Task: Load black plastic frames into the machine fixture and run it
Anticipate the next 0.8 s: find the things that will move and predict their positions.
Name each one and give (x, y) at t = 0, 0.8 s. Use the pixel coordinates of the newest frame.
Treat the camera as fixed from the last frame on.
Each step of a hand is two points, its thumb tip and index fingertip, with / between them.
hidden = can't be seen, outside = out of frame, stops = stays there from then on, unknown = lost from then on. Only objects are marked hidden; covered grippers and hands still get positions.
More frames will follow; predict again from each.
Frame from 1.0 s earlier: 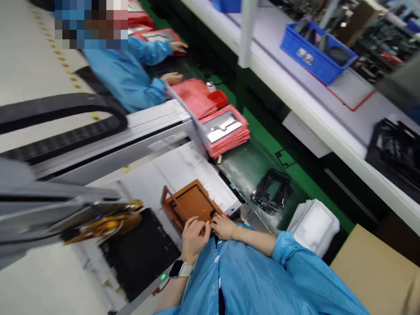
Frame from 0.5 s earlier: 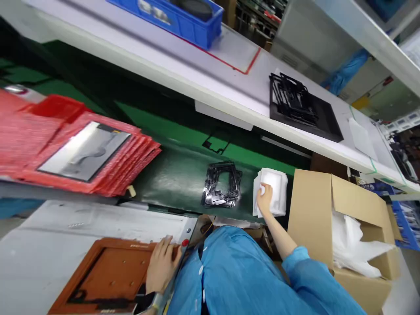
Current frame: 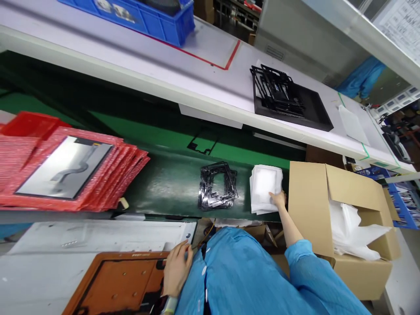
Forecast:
bunch of white foam sleeves: (266, 187) (240, 195)
left hand: (191, 249)/(191, 247) (206, 234)/(207, 223)
right hand: (270, 193)/(280, 193) (258, 195)/(258, 187)

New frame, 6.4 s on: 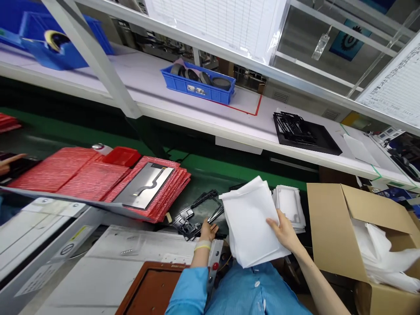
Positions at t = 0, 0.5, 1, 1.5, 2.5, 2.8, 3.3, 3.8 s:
bunch of white foam sleeves: (253, 222) (223, 215) (261, 216) (287, 215) outside (410, 255) (383, 247) hidden
white foam sleeve with a black frame inside: hidden hidden hidden (257, 205) (251, 209) (261, 216) (260, 228) (287, 206)
left hand: (209, 216)/(214, 215) (212, 212)/(220, 206) unknown
right hand: (268, 218)/(269, 218) (238, 212)/(246, 209) (262, 214)/(274, 216) (304, 221)/(309, 227) outside (394, 247)/(418, 255) (265, 206)/(264, 205) (295, 193)/(303, 187)

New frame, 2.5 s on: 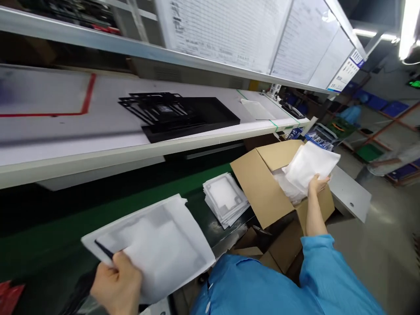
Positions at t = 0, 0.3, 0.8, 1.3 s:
bunch of white foam sleeves: (311, 167) (305, 175) (287, 185) hidden
white foam sleeve with a black frame inside: (152, 248) (175, 242) (191, 247) (225, 193)
left hand: (122, 253)/(125, 267) (142, 243)/(144, 257) (156, 276)/(161, 274) outside
right hand: (317, 175)/(322, 175) (297, 175)/(309, 171) (183, 222)/(189, 217) (226, 177)/(231, 166)

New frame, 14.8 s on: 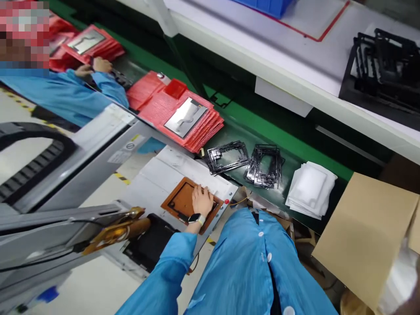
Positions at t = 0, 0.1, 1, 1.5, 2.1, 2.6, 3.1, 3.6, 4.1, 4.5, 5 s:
black plastic frame: hidden hidden (164, 213) outside (92, 121) (222, 114) (285, 123) (262, 124) stops
black plastic frame: hidden hidden hidden hidden hidden hidden hidden hidden (227, 155) (222, 154) (198, 198)
brown hinged fixture lid: (190, 204) (184, 206) outside outside (98, 206) (165, 180) (169, 173) (135, 175) (110, 177) (83, 186) (44, 207)
left hand: (210, 195)/(207, 190) (208, 192)/(207, 190) (160, 212)/(171, 221) (163, 209)/(171, 221) (181, 196)/(183, 206) (182, 196)/(185, 207) (189, 203)/(192, 214) (193, 207)/(197, 220) (194, 205)/(199, 216) (192, 205)/(198, 216) (183, 212)/(192, 221)

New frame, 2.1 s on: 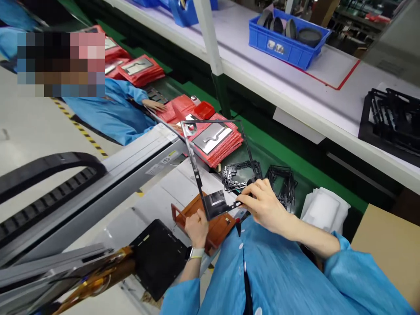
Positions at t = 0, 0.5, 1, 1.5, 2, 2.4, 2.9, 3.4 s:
black plastic frame: (220, 168) (267, 148) (303, 150) (283, 149) stops
black plastic frame: hidden hidden hidden hidden (242, 172) (239, 171) (210, 213) (206, 213)
brown hinged fixture lid: (189, 227) (210, 209) (209, 201) (190, 201) (176, 200) (162, 206) (139, 221) (134, 225)
left hand: (201, 211)/(202, 221) (201, 211)/(203, 223) (207, 219)/(208, 231) (211, 223)/(213, 237) (213, 222)/(216, 233) (211, 221)/(215, 234) (204, 228)/(210, 239) (205, 227)/(211, 237)
right hand: (243, 200)/(237, 202) (259, 176)/(258, 174) (299, 164)/(298, 163) (237, 183)/(237, 180) (258, 173)/(256, 174) (248, 188)/(248, 186) (222, 237)/(220, 234) (219, 233)/(218, 232)

